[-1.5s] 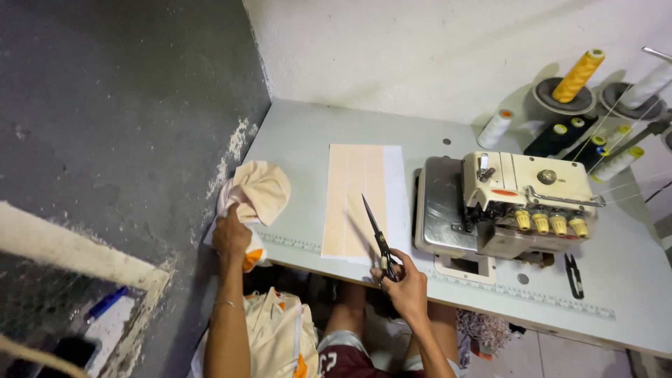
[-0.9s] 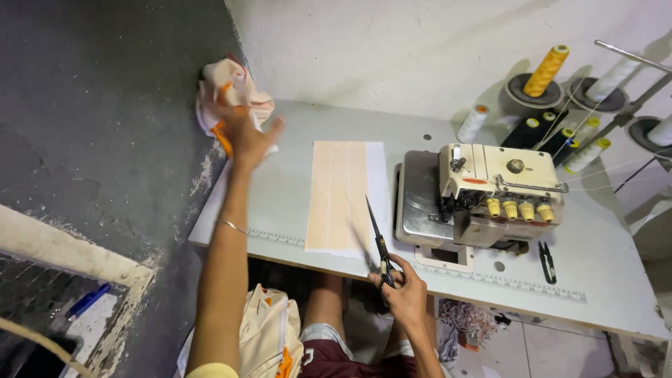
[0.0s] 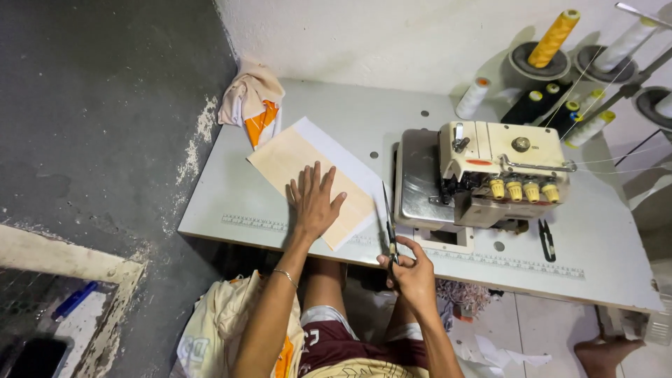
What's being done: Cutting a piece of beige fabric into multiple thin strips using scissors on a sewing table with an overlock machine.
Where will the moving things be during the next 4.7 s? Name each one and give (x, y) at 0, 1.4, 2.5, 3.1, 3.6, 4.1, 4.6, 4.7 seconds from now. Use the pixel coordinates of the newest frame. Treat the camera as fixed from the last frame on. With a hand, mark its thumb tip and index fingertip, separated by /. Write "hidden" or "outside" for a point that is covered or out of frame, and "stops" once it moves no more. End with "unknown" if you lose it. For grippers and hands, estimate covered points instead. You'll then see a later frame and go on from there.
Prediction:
black tailor scissors: (392, 233) (374, 206) (373, 207) (374, 208) (371, 213) (372, 212) (372, 211) (376, 209)
beige striped fabric panel: (312, 181) (328, 178) (331, 178) (331, 178) (337, 180) stops
left hand: (345, 192)/(330, 167) (330, 229)/(327, 227) (312, 220)/(317, 214) (304, 224)/(295, 217) (303, 174)/(299, 172) (306, 173)/(291, 161) (304, 168)/(291, 157) (314, 177)/(305, 168)
right hand: (380, 256)/(393, 240) (374, 239)/(383, 214) (373, 241)/(381, 214) (375, 242)/(382, 216) stops

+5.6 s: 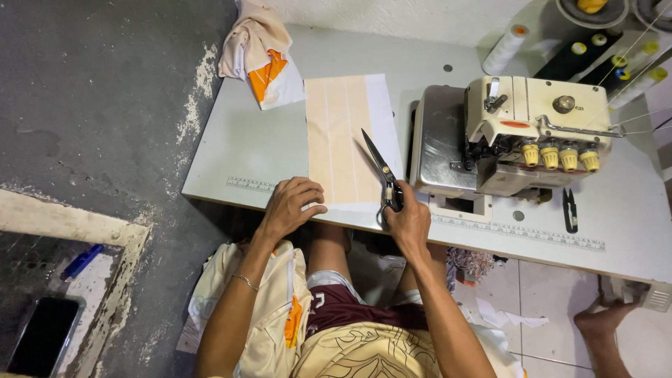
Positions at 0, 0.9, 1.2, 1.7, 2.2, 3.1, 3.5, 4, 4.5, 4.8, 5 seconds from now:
black tailor scissors: (386, 174) (390, 208) (405, 284) (384, 256) (387, 256) (380, 243) (381, 236) (378, 218) (379, 223) stops
beige striped fabric panel: (345, 142) (342, 149) (341, 145) (339, 147) (341, 146) (340, 147) (340, 148) (339, 147) (340, 150) (342, 161) (342, 163)
left hand: (325, 209)/(320, 204) (356, 186)/(352, 154) (354, 187)/(352, 154) (353, 188)/(351, 155) (355, 190)/(351, 155) (355, 192)/(351, 156) (354, 191)/(350, 156) (354, 191)/(347, 153) (355, 197)/(347, 157) (361, 215)/(351, 174) (361, 218)/(351, 176)
right hand: (389, 211)/(396, 184) (386, 224)/(396, 211) (421, 294)/(421, 307) (375, 267)/(385, 258) (380, 268)/(388, 261) (376, 255)/(382, 250) (375, 249)/(382, 245) (376, 232)/(383, 231) (372, 236)/(381, 232) (373, 238)/(382, 237) (373, 240)/(382, 238)

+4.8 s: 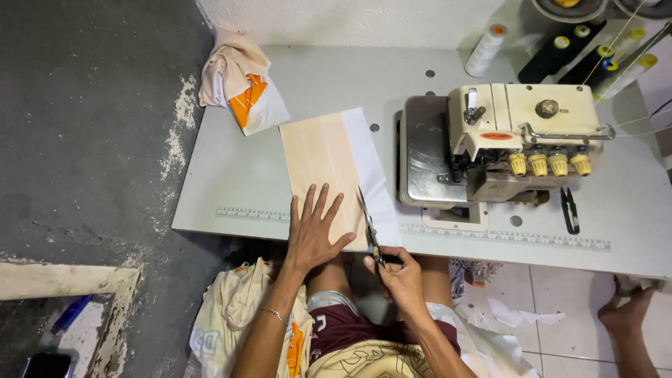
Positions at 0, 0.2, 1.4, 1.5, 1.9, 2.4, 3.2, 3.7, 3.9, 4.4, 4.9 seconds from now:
black tailor scissors: (373, 242) (374, 244) (372, 228) (370, 224) (366, 208) (361, 193) (349, 168) (348, 160) (347, 157) (392, 276) (482, 329)
beige striped fabric panel: (331, 181) (330, 183) (327, 186) (327, 185) (326, 186) (325, 187) (323, 191) (323, 190) (323, 190) (323, 192) (319, 188)
white fabric strip: hidden hidden hidden hidden hidden hidden hidden hidden hidden (371, 187) (403, 235)
left hand: (355, 234)/(341, 193) (355, 237)/(341, 196) (358, 244)/(342, 202) (358, 244)/(343, 202) (358, 245)/(343, 203) (359, 245)/(343, 204) (357, 246)/(341, 204) (358, 246)/(342, 204) (359, 245)/(342, 205) (356, 242)/(339, 202) (415, 274)/(409, 234)
right hand: (368, 258)/(378, 254) (368, 260)/(378, 256) (366, 247)/(378, 240) (364, 240)/(377, 234) (359, 224)/(371, 219) (354, 203)/(366, 199) (340, 176)/(355, 175) (337, 167)/(353, 166) (337, 166)/(351, 162) (401, 295)/(393, 286) (463, 344)/(483, 331)

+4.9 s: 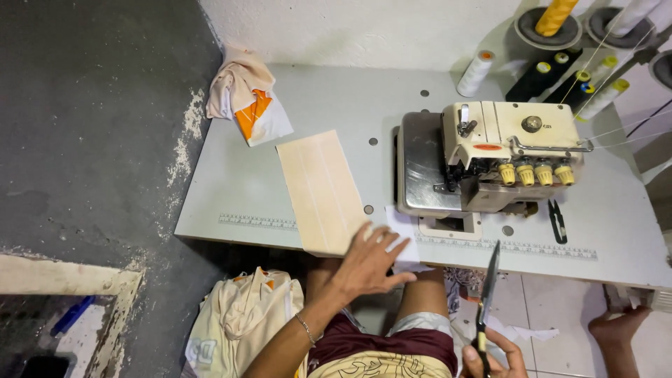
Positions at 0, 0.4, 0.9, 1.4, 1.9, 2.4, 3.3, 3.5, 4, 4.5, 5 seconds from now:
black tailor scissors: (481, 331) (393, 270) (351, 185) (354, 186) (350, 183) (352, 186) (348, 187) (346, 186) (357, 242) (332, 184) (338, 186)
beige striped fabric panel: (322, 193) (316, 195) (303, 189) (301, 192) (296, 190) (296, 192) (294, 189) (293, 190) (289, 193) (292, 190) (297, 192)
left hand: (416, 276)/(409, 239) (321, 204)/(319, 190) (260, 191)/(255, 183) (232, 191)/(237, 180) (230, 190)/(233, 179) (233, 195)/(232, 182) (232, 197)/(232, 183) (232, 197)/(231, 182) (318, 206)/(319, 176) (258, 180)/(253, 158) (269, 184)/(266, 162)
right hand: (462, 345)/(482, 334) (380, 308)/(402, 276) (354, 210)/(360, 184) (360, 214)/(365, 189) (358, 211)/(361, 186) (359, 214)/(361, 189) (356, 215)/(359, 191) (353, 216)/(357, 191) (351, 256)/(361, 240) (334, 215)/(342, 189) (339, 214)/(347, 193)

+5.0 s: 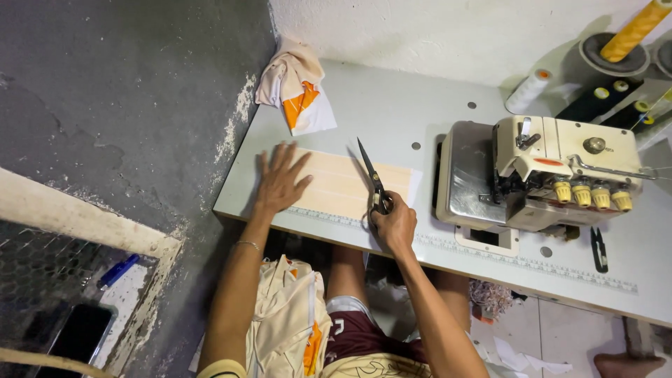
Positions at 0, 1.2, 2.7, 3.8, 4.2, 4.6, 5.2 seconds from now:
black tailor scissors: (377, 187) (381, 262) (372, 232) (368, 202) (388, 222) (550, 349) (653, 261)
beige striped fabric panel: (338, 187) (334, 196) (332, 195) (326, 193) (314, 193) (315, 180) (348, 190)
small beige offcut with white edge: hidden hidden hidden hidden (398, 195) (406, 217) (402, 270)
left hand: (311, 176)/(310, 154) (360, 207)/(356, 179) (362, 208)/(348, 172) (362, 209)/(346, 171) (359, 204)/(349, 171) (401, 230)/(388, 202) (359, 218)/(351, 210)
right hand: (376, 214)/(385, 194) (379, 275)/(383, 267) (363, 246)/(373, 240) (361, 208)/(371, 209) (387, 235)/(394, 233) outside/(582, 344) (626, 274)/(649, 271)

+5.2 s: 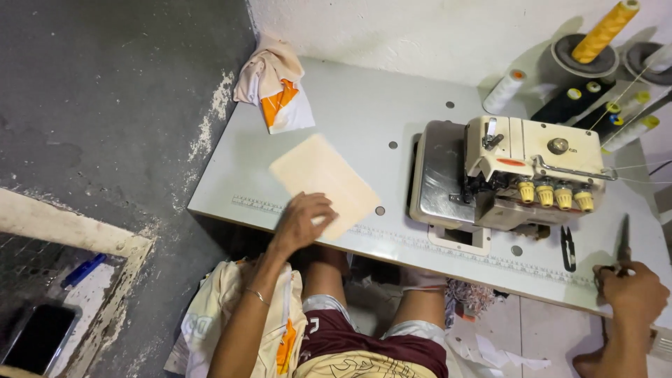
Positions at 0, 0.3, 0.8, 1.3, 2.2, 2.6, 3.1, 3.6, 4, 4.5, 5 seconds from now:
black tailor scissors: (624, 255) (618, 243) (619, 241) (621, 240) (619, 239) (620, 242) (615, 241) (617, 240) (619, 243) (574, 285) (406, 273)
beige striped fabric panel: (324, 185) (339, 179) (279, 178) (274, 173) (297, 177) (298, 179) (297, 178) (310, 183) (348, 194) (345, 181) (340, 181)
small beige offcut with white edge: (380, 265) (377, 292) stops
left hand: (335, 213)/(328, 205) (321, 193)/(313, 180) (297, 185)/(274, 166) (288, 180)/(267, 160) (314, 184)/(292, 166) (315, 185)/(293, 167) (313, 186)/(292, 165) (346, 210)/(336, 194) (364, 207)/(353, 203) (345, 230)/(342, 228) (341, 224)/(339, 228)
right hand: (598, 268)/(620, 265) (600, 289)/(612, 257) (606, 266)/(617, 251) (609, 265)/(622, 248) (607, 266)/(620, 250) (607, 269)/(620, 251) (607, 266)/(613, 252) (608, 268)/(614, 247) (615, 263)/(629, 251) (556, 299)/(580, 284) (397, 298)/(409, 271)

